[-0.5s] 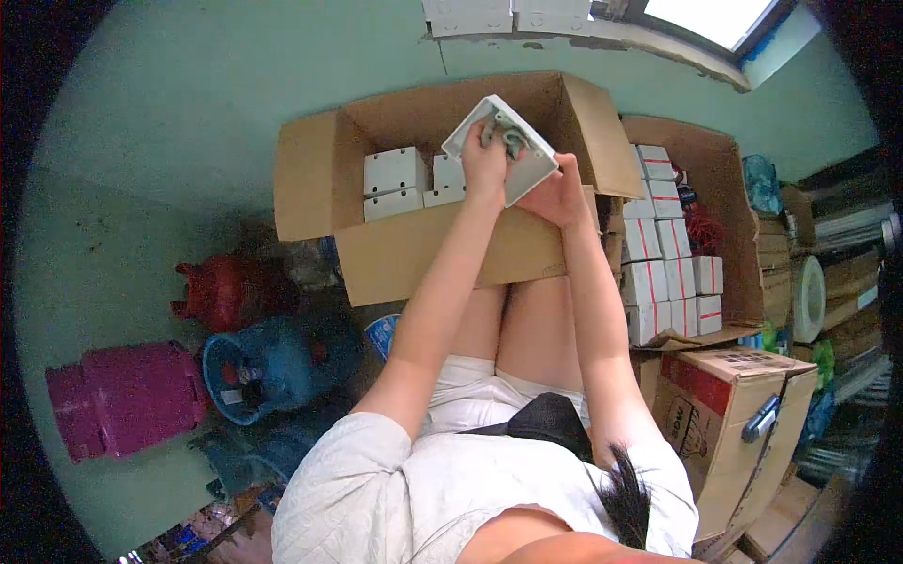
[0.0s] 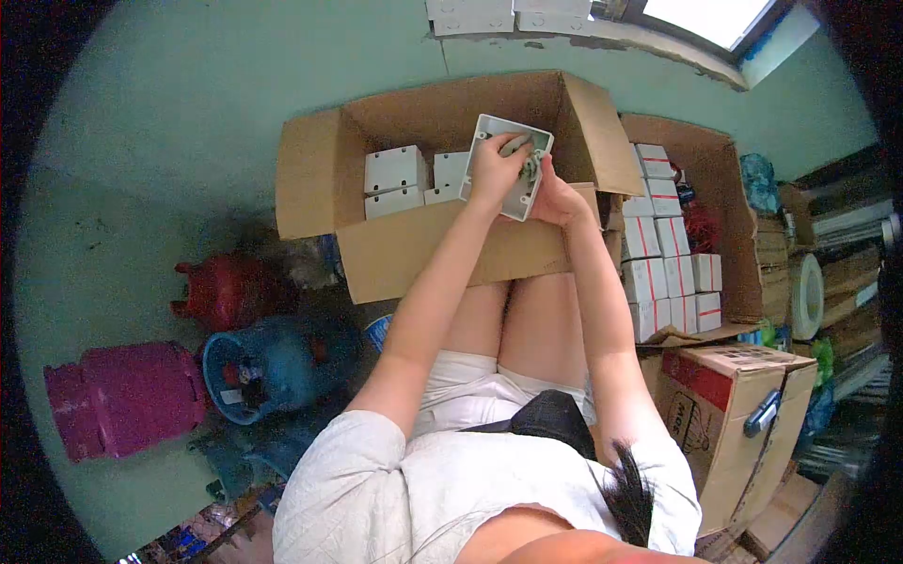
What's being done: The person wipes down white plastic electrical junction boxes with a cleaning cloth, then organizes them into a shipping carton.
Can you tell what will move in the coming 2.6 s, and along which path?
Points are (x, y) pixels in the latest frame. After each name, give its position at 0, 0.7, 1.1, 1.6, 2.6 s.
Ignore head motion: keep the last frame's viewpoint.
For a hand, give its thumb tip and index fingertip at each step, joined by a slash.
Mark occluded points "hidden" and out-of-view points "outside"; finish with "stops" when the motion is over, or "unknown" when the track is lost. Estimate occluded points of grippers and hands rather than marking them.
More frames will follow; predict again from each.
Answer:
white plastic junction box: (506, 166) (531, 149) (645, 6) outside hidden
green cleaning cloth: (523, 157) (535, 183) (416, 187) (399, 181) (366, 197)
left hand: (528, 147)/(523, 137) (521, 185)/(525, 179) (424, 184)/(414, 175) (405, 181)/(398, 176) (349, 194)/(361, 183)
right hand: (547, 152)/(504, 163) (576, 156)/(519, 152) outside/(655, 13) outside (436, 200)/(449, 175)

